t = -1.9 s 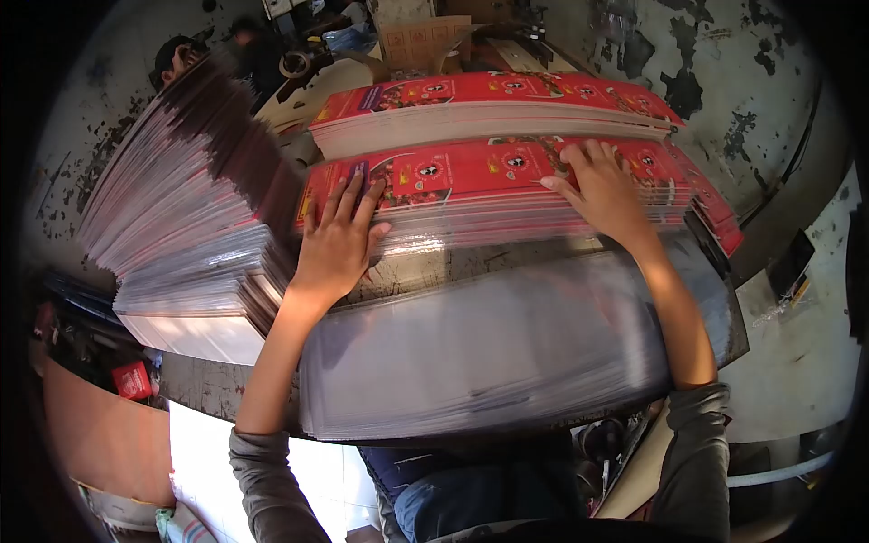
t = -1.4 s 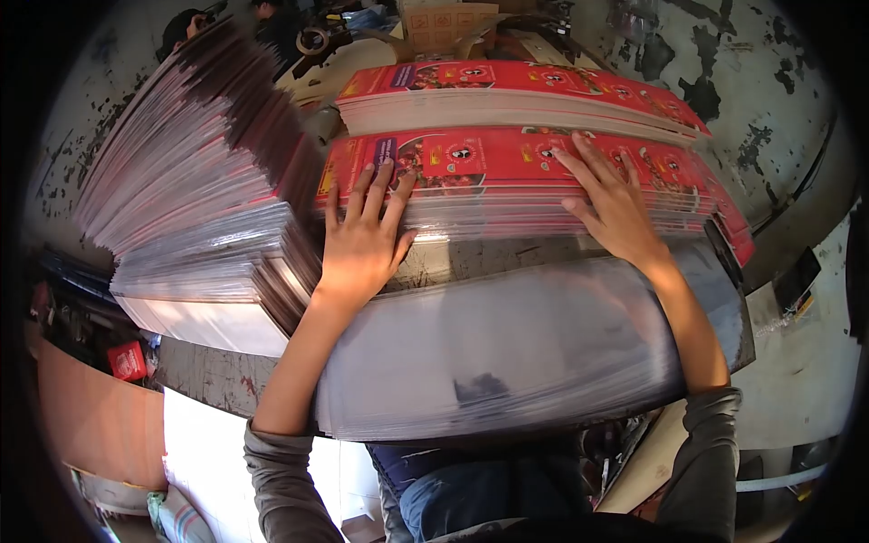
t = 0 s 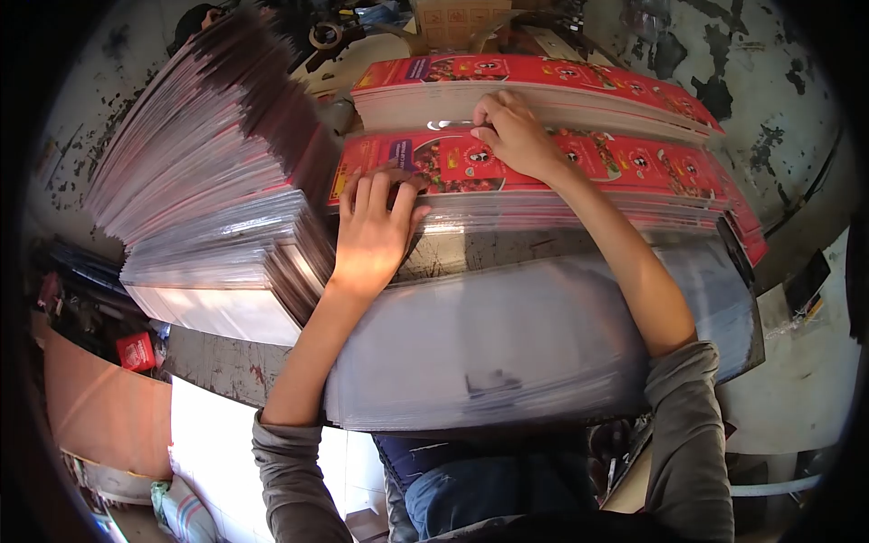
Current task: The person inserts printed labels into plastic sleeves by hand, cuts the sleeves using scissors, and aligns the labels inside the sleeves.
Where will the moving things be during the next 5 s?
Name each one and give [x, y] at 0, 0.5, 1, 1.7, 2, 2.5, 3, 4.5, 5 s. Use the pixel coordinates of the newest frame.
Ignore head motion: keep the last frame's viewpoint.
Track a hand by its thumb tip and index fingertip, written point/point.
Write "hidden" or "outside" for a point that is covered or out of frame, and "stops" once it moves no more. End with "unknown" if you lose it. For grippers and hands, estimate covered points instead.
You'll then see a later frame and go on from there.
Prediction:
red printed oyster sauce label: [540, 71] [540, 71] [540, 71] [556, 80] [642, 192] [587, 275] [593, 283] [663, 256] [595, 166]
clear plastic sleeve: [536, 329] [536, 329] [536, 329] [536, 329] [536, 329] [536, 329] [536, 329] [557, 339] [581, 332]
left hand: [425, 209]/[416, 185] [421, 210]/[432, 173] [423, 189]/[427, 157] [426, 194]/[423, 158] [252, 184]/[403, 164] [335, 234]/[437, 191] [319, 246]/[436, 200] [406, 319]/[404, 278] [421, 312]/[424, 308]
right hand: [472, 131]/[481, 117] [479, 121]/[483, 108] [532, 94]/[525, 69] [571, 100]/[541, 70] [650, 239]/[628, 205] [573, 337]/[565, 280] [590, 307]/[618, 233] [660, 265]/[699, 248] [577, 156]/[635, 105]

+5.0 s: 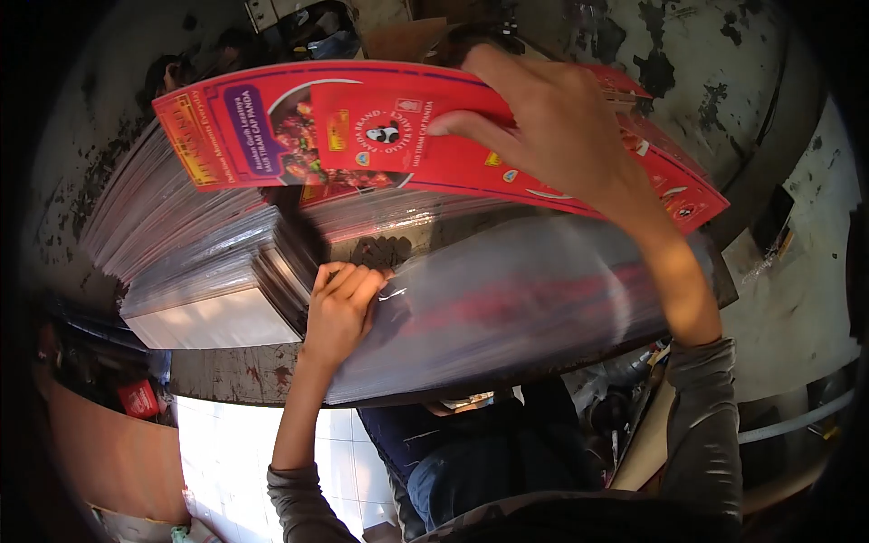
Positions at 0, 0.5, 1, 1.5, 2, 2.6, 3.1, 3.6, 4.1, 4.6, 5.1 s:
red printed oyster sauce label: [482, 138] [218, 139] [238, 140] [446, 163] [528, 196] [527, 191] [531, 188] [552, 182] [538, 172] [522, 186] [524, 187]
clear plastic sleeve: [530, 292] [499, 302] [486, 295] [453, 266] [453, 254] [433, 261] [454, 269] [556, 262] [524, 256] [528, 267] [531, 278]
left hand: [380, 288]/[382, 284] [388, 285]/[379, 286] [383, 278]/[375, 281] [344, 265]/[334, 267] [359, 266]/[329, 238] [348, 260]/[325, 242] [341, 255]/[321, 243] [351, 277]/[351, 270] [327, 257]/[330, 255] [309, 254]/[314, 257] [305, 256]/[321, 265]
right hand: [439, 129]/[480, 84] [144, 98]/[189, 86] [157, 72]/[193, 62] [405, 133]/[427, 115] [508, 176]/[517, 152] [510, 174]/[512, 149] [507, 175]/[519, 143] [514, 165]/[536, 137] [494, 154]/[527, 129] [479, 170]/[508, 143] [482, 175]/[505, 147]

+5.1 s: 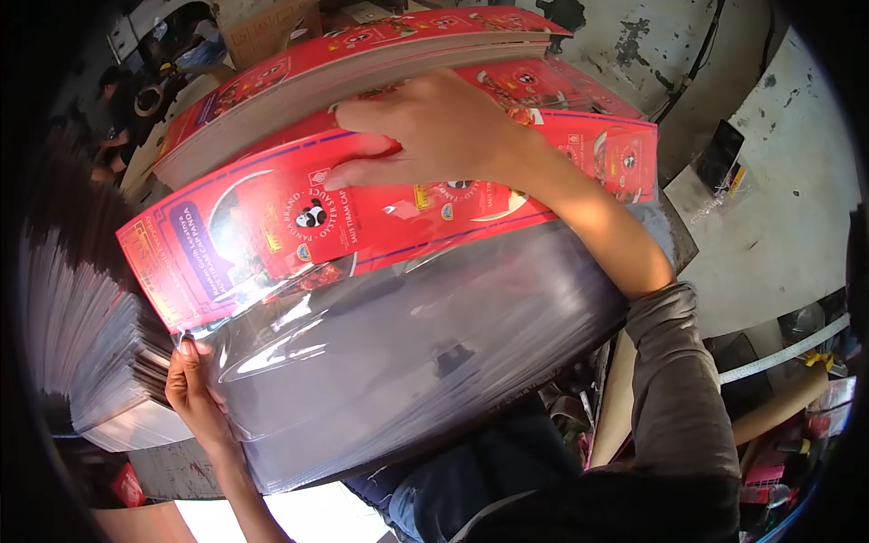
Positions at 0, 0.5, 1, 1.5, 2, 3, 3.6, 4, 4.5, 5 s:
red printed oyster sauce label: [407, 190] [386, 199] [394, 199] [421, 217] [418, 258] [420, 253] [420, 260] [430, 272] stops
clear plastic sleeve: [441, 326] [367, 341] [361, 344] [397, 329] [384, 311] [431, 288] [429, 287] [434, 284] [430, 279] [427, 280]
left hand: [179, 344]/[201, 347] [181, 342]/[212, 350] [180, 344]/[214, 346] [179, 344]/[217, 356] [182, 343]/[215, 343] [290, 339]/[250, 272] [291, 338]/[250, 286] [287, 335]/[254, 293] [262, 317]/[237, 313] [254, 311]/[236, 312]
right hand: [339, 191]/[371, 136] [344, 181]/[360, 131] [361, 181]/[369, 133] [371, 182]/[392, 163] [371, 217]/[408, 197] [533, 220]/[525, 159] [530, 216]/[529, 158] [528, 218]/[539, 169] [529, 203]/[551, 168] [532, 192]/[553, 169]

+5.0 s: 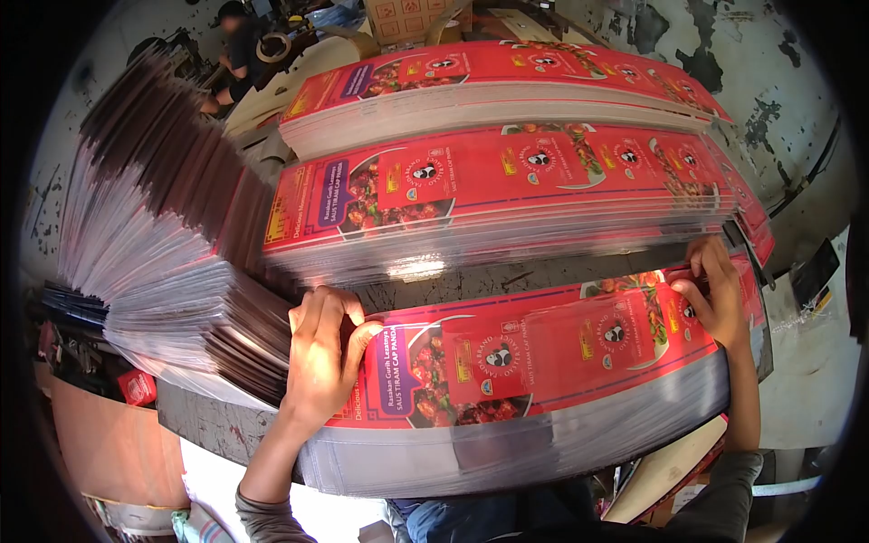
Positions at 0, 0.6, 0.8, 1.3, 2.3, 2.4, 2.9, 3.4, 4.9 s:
red printed oyster sauce label: [570, 345] [572, 353] [574, 353] [544, 334] [530, 340] [533, 341] [551, 340] [567, 331] [491, 158]
clear plastic sleeve: [570, 353] [572, 354] [574, 354] [544, 334] [531, 337] [534, 338] [552, 334] [567, 324] [491, 158]
left hand: [375, 324]/[353, 319] [369, 322]/[352, 318] [369, 323]/[352, 319] [348, 313]/[329, 311] [340, 307]/[326, 310] [340, 306]/[327, 309] [323, 305]/[310, 311] [330, 306]/[317, 309] [401, 251]/[353, 184]
right hand: [673, 286]/[697, 270] [674, 285]/[698, 275] [675, 281]/[698, 274] [709, 265]/[728, 263] [738, 254]/[742, 259] [739, 251]/[745, 260] [766, 267]/[767, 269] [771, 279]/[769, 282] [592, 93]/[596, 57]

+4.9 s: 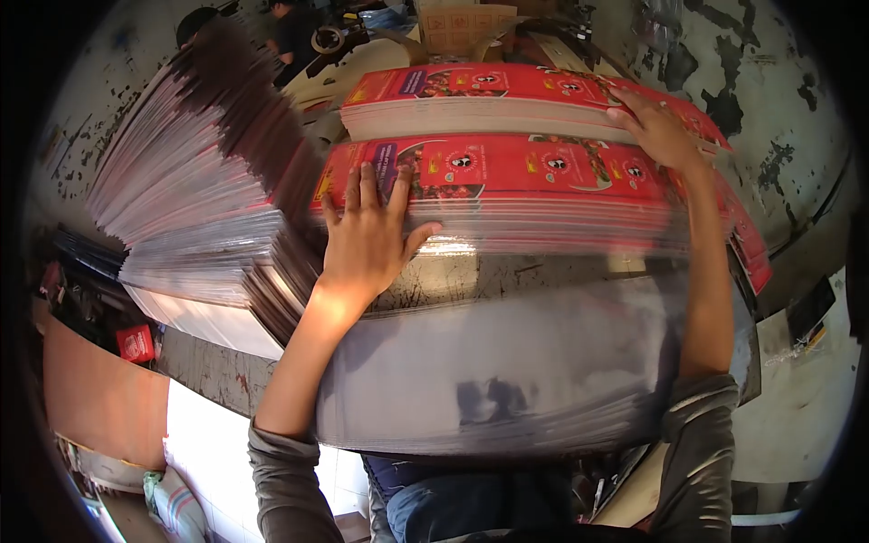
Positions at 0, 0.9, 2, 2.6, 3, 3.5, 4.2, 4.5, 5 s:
red printed oyster sauce label: [536, 83] [534, 77] [568, 238] [555, 277] [559, 272] [560, 270] [561, 282] [560, 282] [561, 302]
left hand: [434, 227]/[403, 165] [434, 230]/[402, 170] [300, 232]/[325, 197] [274, 243]/[357, 205] [354, 261]/[378, 241] [334, 237]/[340, 227] [332, 239]/[340, 228] [332, 238]/[341, 227] [359, 247]/[372, 240]
right hand: [609, 119]/[617, 88] [637, 112]/[626, 89] [667, 254]/[683, 201] [673, 257]/[693, 211] [667, 256]/[692, 215] [695, 244]/[713, 227] [696, 246]/[709, 242] [695, 247]/[708, 243] [662, 275]/[681, 277]

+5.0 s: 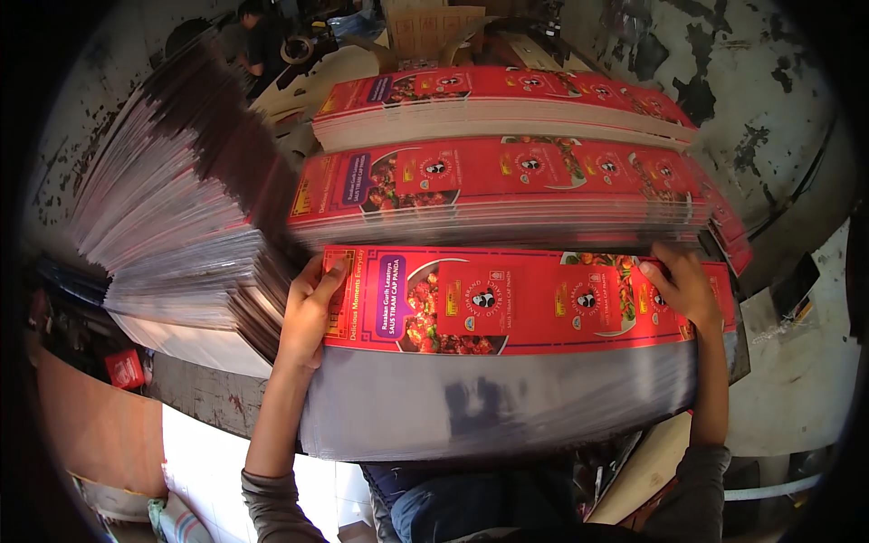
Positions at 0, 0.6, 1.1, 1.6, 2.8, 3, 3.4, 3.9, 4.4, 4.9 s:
red printed oyster sauce label: [543, 300] [562, 333] [600, 317] [590, 289] [176, 248] [125, 266] [154, 193] [371, 268] [558, 293] [564, 286]
clear plastic sleeve: [516, 383] [516, 383] [516, 383] [508, 378] [525, 396] [516, 401] [522, 390] [511, 385] [523, 384] [524, 376]
left hand: [339, 261]/[351, 252] [374, 383]/[329, 314] [373, 372]/[364, 321] [383, 376]/[378, 345] [382, 394]/[385, 387] [380, 386]/[371, 387] [388, 384]/[375, 382] [343, 365]/[335, 364] [335, 350]/[316, 355] [332, 357]/[311, 326]
right hand: [642, 266]/[660, 266] [660, 329]/[684, 305] [728, 324]/[738, 302] [706, 328]/[723, 322] [270, 187]/[328, 141] [154, 221]/[200, 151] [183, 143]/[232, 93] [402, 231]/[431, 214] [652, 255]/[673, 244] [651, 247]/[670, 243]

